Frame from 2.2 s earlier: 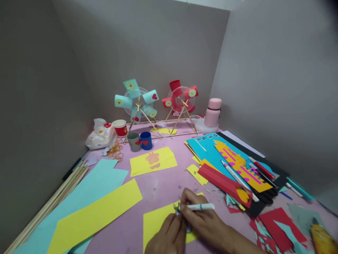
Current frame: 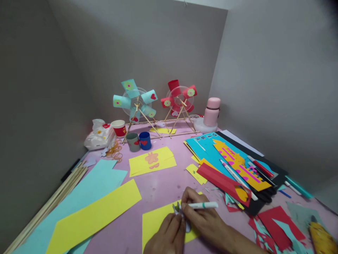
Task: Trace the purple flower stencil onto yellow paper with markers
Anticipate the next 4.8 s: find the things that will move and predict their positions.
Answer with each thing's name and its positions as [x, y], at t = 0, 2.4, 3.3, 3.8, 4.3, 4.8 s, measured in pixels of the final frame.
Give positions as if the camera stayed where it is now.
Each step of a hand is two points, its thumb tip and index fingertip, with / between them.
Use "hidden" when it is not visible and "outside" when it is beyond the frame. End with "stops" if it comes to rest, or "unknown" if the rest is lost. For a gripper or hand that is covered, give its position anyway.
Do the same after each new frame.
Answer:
white marker with green tip: [199, 205] [209, 214] [203, 230] [205, 228] [211, 217] [201, 213]
right hand: [184, 204]/[185, 212] [191, 208]/[182, 211] [192, 225]/[187, 230] [196, 223]/[188, 229] [190, 210]/[183, 209] [183, 203]/[193, 220]

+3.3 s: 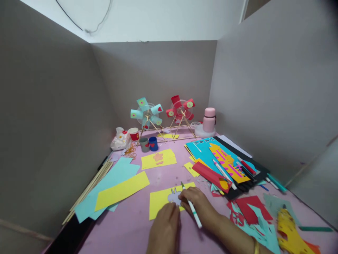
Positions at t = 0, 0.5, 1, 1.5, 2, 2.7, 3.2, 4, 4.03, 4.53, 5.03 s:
white marker with green tip: [191, 205] [193, 204] [193, 192] [189, 191] [185, 193] [185, 193] [183, 194] [183, 195] [183, 195] [190, 187] [196, 181]
left hand: [173, 216]/[178, 206] [189, 218]/[182, 203] [192, 218]/[183, 203] [189, 217]/[182, 203] [190, 217]/[181, 203] [194, 221]/[182, 204] [193, 217]/[182, 205] [191, 217]/[184, 204] [191, 217]/[184, 204] [192, 220]/[183, 204] [180, 199]/[178, 191]
right hand: [184, 202]/[180, 204] [187, 201]/[180, 204] [180, 187]/[176, 189] [177, 185]/[184, 197] [174, 186]/[181, 198] [174, 189]/[179, 200] [171, 189]/[178, 199] [170, 191]/[178, 201] [170, 191]/[178, 201] [177, 181]/[183, 194] [190, 171]/[190, 183]

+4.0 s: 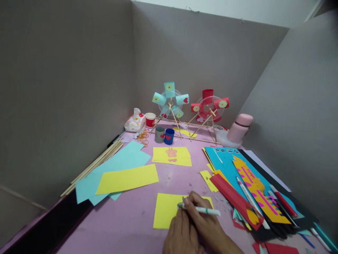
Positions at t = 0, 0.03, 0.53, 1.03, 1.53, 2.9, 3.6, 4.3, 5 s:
white marker with green tip: [199, 210] [199, 210] [211, 204] [220, 200] [210, 229] hidden [198, 224] stops
left hand: [198, 235]/[193, 217] [198, 235]/[193, 217] [199, 239]/[192, 216] [188, 208]/[188, 197] [193, 209]/[192, 201] [189, 210]/[190, 206] [191, 212]/[192, 207] unknown
right hand: [184, 198]/[190, 213] [184, 198]/[190, 213] [196, 191]/[199, 207] [216, 184]/[210, 198] [195, 211]/[199, 228] unknown

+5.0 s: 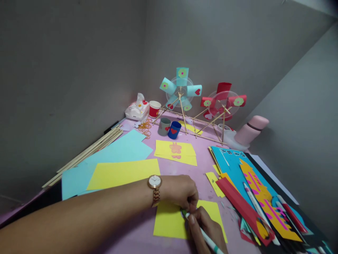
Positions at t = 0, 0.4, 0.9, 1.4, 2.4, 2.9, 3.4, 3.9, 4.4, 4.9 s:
white marker with green tip: [203, 234] [204, 236] [206, 239] [208, 239] [213, 240] [205, 239] [204, 239] [206, 241] [209, 242] [213, 241]
right hand: [190, 214]/[191, 230] [191, 216]/[193, 234] [192, 217]/[197, 237] [195, 217]/[198, 236] [198, 218]/[201, 237] [193, 228]/[194, 234] [191, 224]/[192, 232] [193, 229]/[196, 236] [196, 229]/[200, 237] [199, 227]/[200, 234]

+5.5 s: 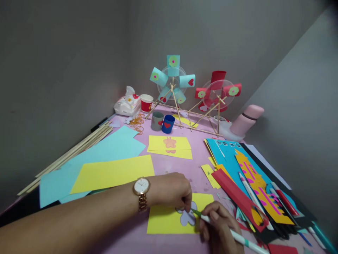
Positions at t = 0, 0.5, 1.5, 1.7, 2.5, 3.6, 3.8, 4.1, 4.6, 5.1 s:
white marker with green tip: [229, 232] [215, 236] [213, 236] [213, 236] [212, 238] [215, 242] [216, 242] [217, 243] [219, 242] [222, 241]
left hand: [188, 210]/[188, 209] [182, 205]/[190, 214] [181, 204]/[189, 214] [182, 205]/[190, 214] [184, 208]/[189, 214] [183, 210]/[189, 215] [183, 209]/[188, 215] [183, 211]/[189, 214] [183, 221]/[189, 212] [183, 219]/[189, 211]
right hand: [209, 207]/[203, 218] [196, 212]/[202, 235] [194, 212]/[200, 234] [194, 214]/[199, 235] [193, 215]/[196, 238] [194, 218]/[199, 242] [195, 217]/[200, 243] [195, 217]/[202, 241] [198, 217]/[202, 241] [200, 216]/[206, 238]

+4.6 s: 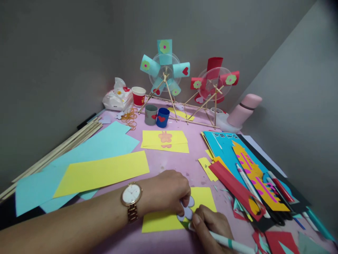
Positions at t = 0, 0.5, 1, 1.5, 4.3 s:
white marker with green tip: [217, 237] [219, 235] [221, 231] [231, 209] [202, 198]
right hand: [194, 213]/[199, 236] [197, 211]/[203, 233] [197, 206]/[206, 230] [216, 187]/[213, 205] [186, 185]/[191, 202]

